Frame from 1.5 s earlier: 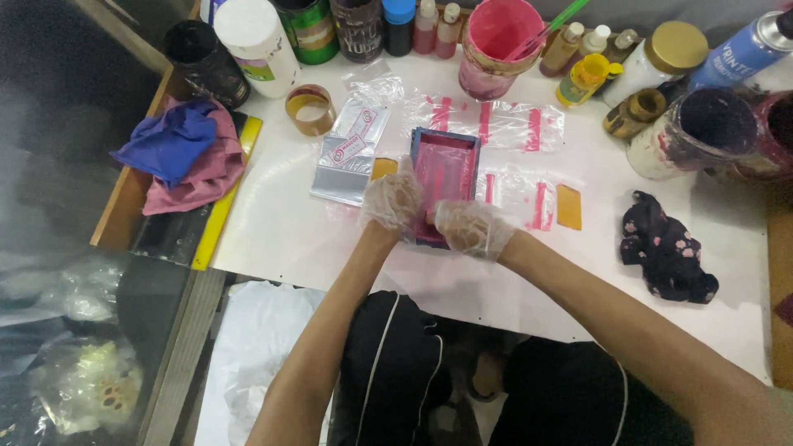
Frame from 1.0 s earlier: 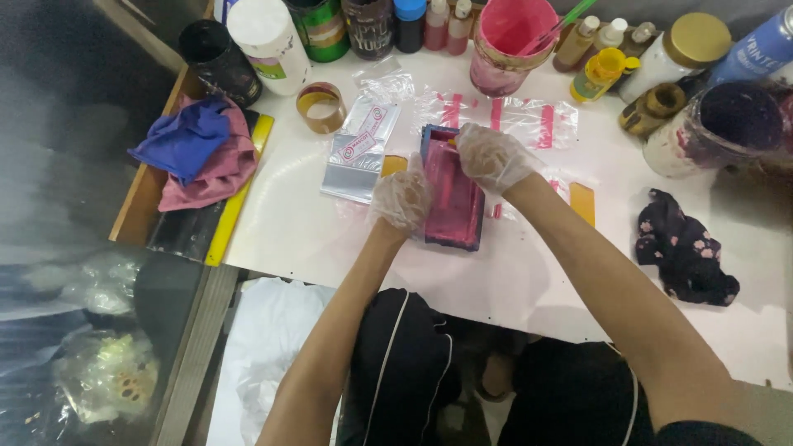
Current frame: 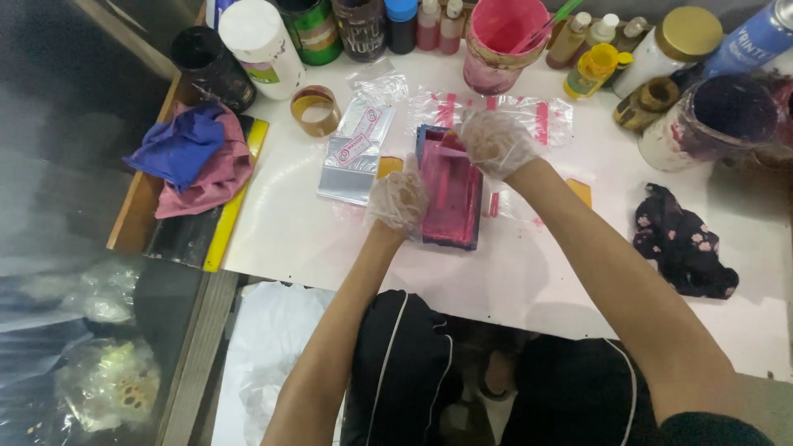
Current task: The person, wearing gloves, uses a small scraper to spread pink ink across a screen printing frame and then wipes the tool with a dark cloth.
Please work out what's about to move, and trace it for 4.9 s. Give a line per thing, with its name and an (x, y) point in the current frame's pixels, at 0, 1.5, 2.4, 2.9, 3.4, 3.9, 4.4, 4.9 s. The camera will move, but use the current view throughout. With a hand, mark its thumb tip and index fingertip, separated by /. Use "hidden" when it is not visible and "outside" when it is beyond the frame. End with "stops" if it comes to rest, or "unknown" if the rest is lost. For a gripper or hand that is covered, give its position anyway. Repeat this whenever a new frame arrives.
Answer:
blue screen printing frame with pink ink: (449, 188) (450, 184) (416, 124) (437, 117) (519, 204) (520, 255) (510, 260) (504, 209)
small orange scraper: (454, 146) (461, 132) (411, 53) (446, 38) (578, 165) (581, 250) (572, 260) (549, 169)
left hand: (418, 183)/(413, 160) (426, 176)/(417, 160) (385, 126)/(377, 119) (403, 102)/(386, 90) (490, 192)/(497, 178) (524, 226)/(534, 208) (516, 219)/(526, 194) (490, 186)/(488, 160)
right hand: (463, 139)/(460, 123) (564, 146)/(536, 127) (560, 150)/(530, 133) (596, 140)/(550, 133) (707, 86)/(635, 95) (646, 109)/(601, 119) (638, 115)/(594, 127) (568, 148)/(563, 151)

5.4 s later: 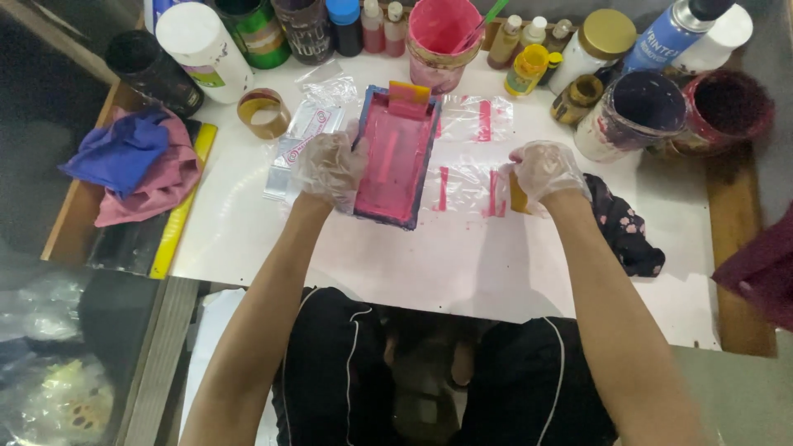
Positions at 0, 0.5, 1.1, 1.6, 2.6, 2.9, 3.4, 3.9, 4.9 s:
blue screen printing frame with pink ink: (395, 157) (401, 155) (400, 156) (400, 157) (425, 181) (434, 184) (454, 121) (383, 175) (372, 175)
small orange scraper: (409, 99) (416, 98) (413, 98) (413, 100) (454, 132) (461, 142) (504, 49) (399, 122) (385, 128)
left hand: (367, 142)/(354, 131) (370, 141)/(358, 128) (368, 144)/(359, 131) (373, 142)/(361, 132) (406, 150)/(390, 144) (417, 147)/(398, 140) (430, 88)/(423, 83) (346, 169)/(339, 171) (348, 164)/(341, 151)
right hand: (516, 163)/(511, 159) (506, 173)/(505, 177) (522, 170)/(526, 163) (518, 187)/(524, 196) (483, 131)/(487, 117) (476, 140)/(477, 134) (523, 58)/(502, 58) (407, 125)/(403, 121) (390, 129)/(390, 128)

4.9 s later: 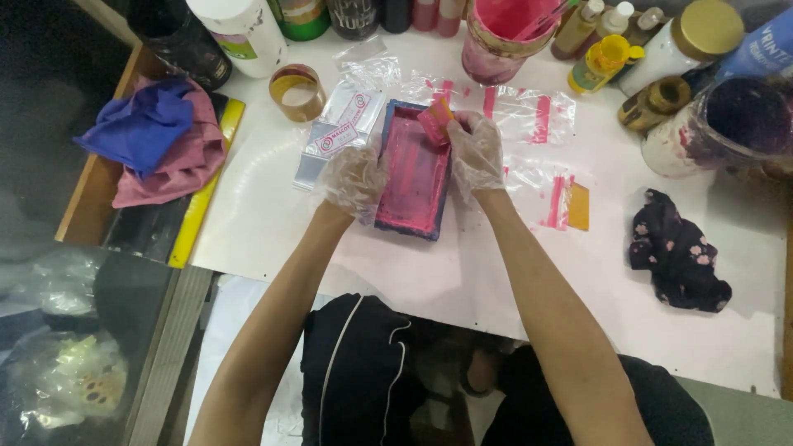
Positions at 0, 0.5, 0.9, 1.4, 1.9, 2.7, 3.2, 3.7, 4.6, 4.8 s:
small orange scraper: (436, 121) (436, 125) (437, 126) (437, 126) (419, 135) (424, 128) (407, 172) (425, 147) (412, 201) (421, 143)
right hand: (444, 123)/(442, 122) (444, 128)/(442, 126) (446, 125)/(442, 125) (444, 125)/(441, 125) (424, 125)/(428, 127) (426, 141)/(428, 133) (408, 183)/(412, 192) (433, 155)/(439, 139) (431, 201)/(432, 204) (418, 167)/(432, 157)

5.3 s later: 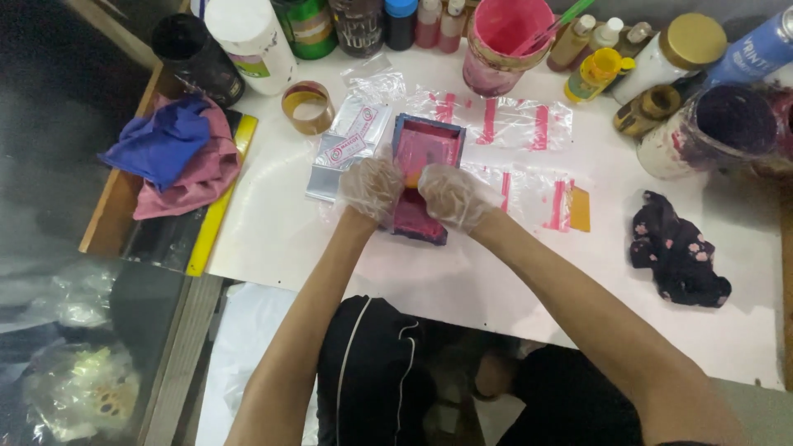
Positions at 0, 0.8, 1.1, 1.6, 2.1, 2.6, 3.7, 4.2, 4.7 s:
blue screen printing frame with pink ink: (424, 180) (424, 179) (424, 179) (426, 179) (423, 179) (424, 177) (422, 181) (420, 181) (382, 120)
small orange scraper: (414, 187) (419, 143) (418, 183) (416, 212) (418, 150) (405, 219) (429, 125) (429, 125) (382, 42)
left hand: (402, 168)/(391, 159) (397, 167)/(387, 162) (401, 164)/(389, 162) (399, 161)/(384, 166) (397, 172)/(384, 176) (398, 168)/(386, 175) (400, 159)/(388, 165) (397, 163)/(385, 161) (379, 122)/(372, 128)
right hand: (419, 202)/(428, 197) (410, 165)/(412, 167) (419, 194)/(417, 197) (426, 227)/(408, 226) (416, 214)/(407, 221) (412, 220)/(412, 210) (555, 105)/(554, 91) (567, 153)/(564, 121) (574, 142)/(555, 117)

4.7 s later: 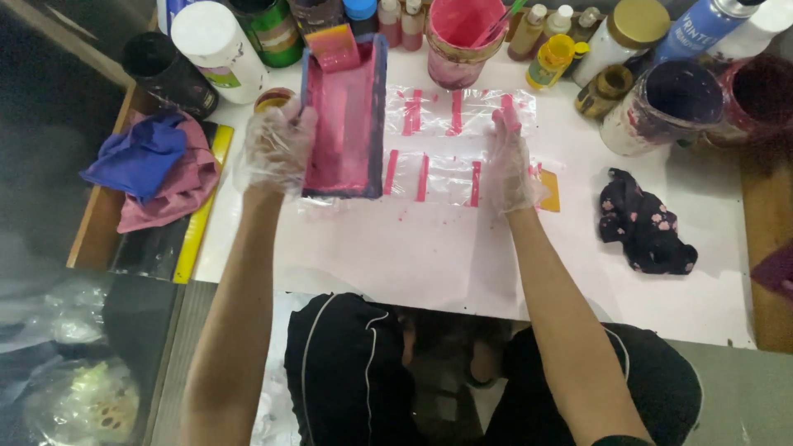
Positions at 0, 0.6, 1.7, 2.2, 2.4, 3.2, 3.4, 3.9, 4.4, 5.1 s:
blue screen printing frame with pink ink: (342, 120) (450, 204) (468, 258) stops
small orange scraper: (333, 47) (495, 159) (526, 250) stops
clear plastic bag with pink stripes: (451, 180) (451, 180) (474, 186) (470, 186) (472, 186) (480, 190) (482, 190) (474, 157) (471, 115) (469, 108)
left hand: (339, 123)/(335, 129) (437, 167)/(440, 152) (479, 192)/(452, 187) (434, 164)/(425, 163) (429, 165)/(423, 164) (452, 172)/(449, 170) (452, 180)/(462, 157) (412, 148)/(436, 142) (409, 85)/(416, 80) (405, 82)/(405, 85)
right hand: (525, 126)/(510, 105) (635, 58)/(573, 63) (504, 156)/(503, 149) (507, 168)/(506, 157) (509, 164)/(510, 161) (514, 172)/(506, 169) (518, 167)/(510, 159) (518, 134)/(514, 131) (510, 98)/(508, 99) (520, 90)/(518, 82)

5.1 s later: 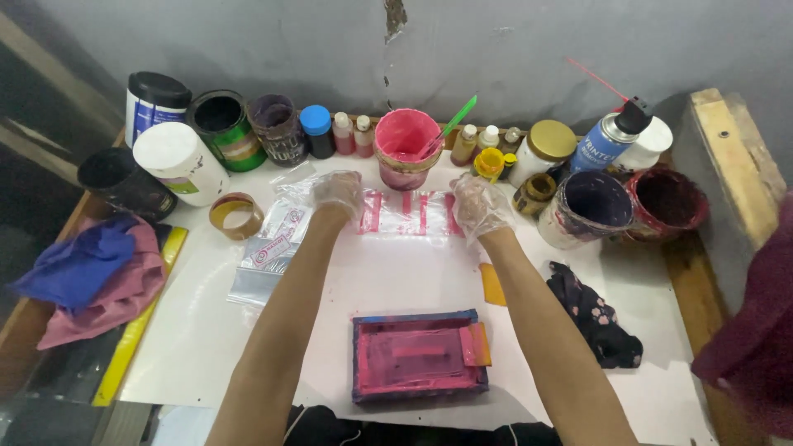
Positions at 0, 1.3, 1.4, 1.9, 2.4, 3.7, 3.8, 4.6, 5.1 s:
clear plastic bag with pink stripes: (408, 213) (412, 268) stops
dark cloth with pink flowers: (595, 318) (595, 318) (595, 318) (574, 311) (491, 262) (467, 242) (467, 248) (450, 223) (449, 234)
left hand: (354, 185)/(356, 186) (431, 225)/(429, 227) (437, 242)/(429, 235) (398, 332)/(418, 320) (470, 333)/(478, 282) (469, 227)/(462, 221) (465, 226)/(459, 220) (455, 235)/(447, 224) (461, 238)/(452, 227)
right hand: (459, 192)/(457, 185) (482, 222)/(482, 224) (501, 249)/(516, 249) (586, 293)/(596, 292) (510, 238)/(520, 243) (449, 255)/(455, 253) (451, 267)/(452, 260) (448, 223)/(450, 229) (452, 229)/(451, 223)

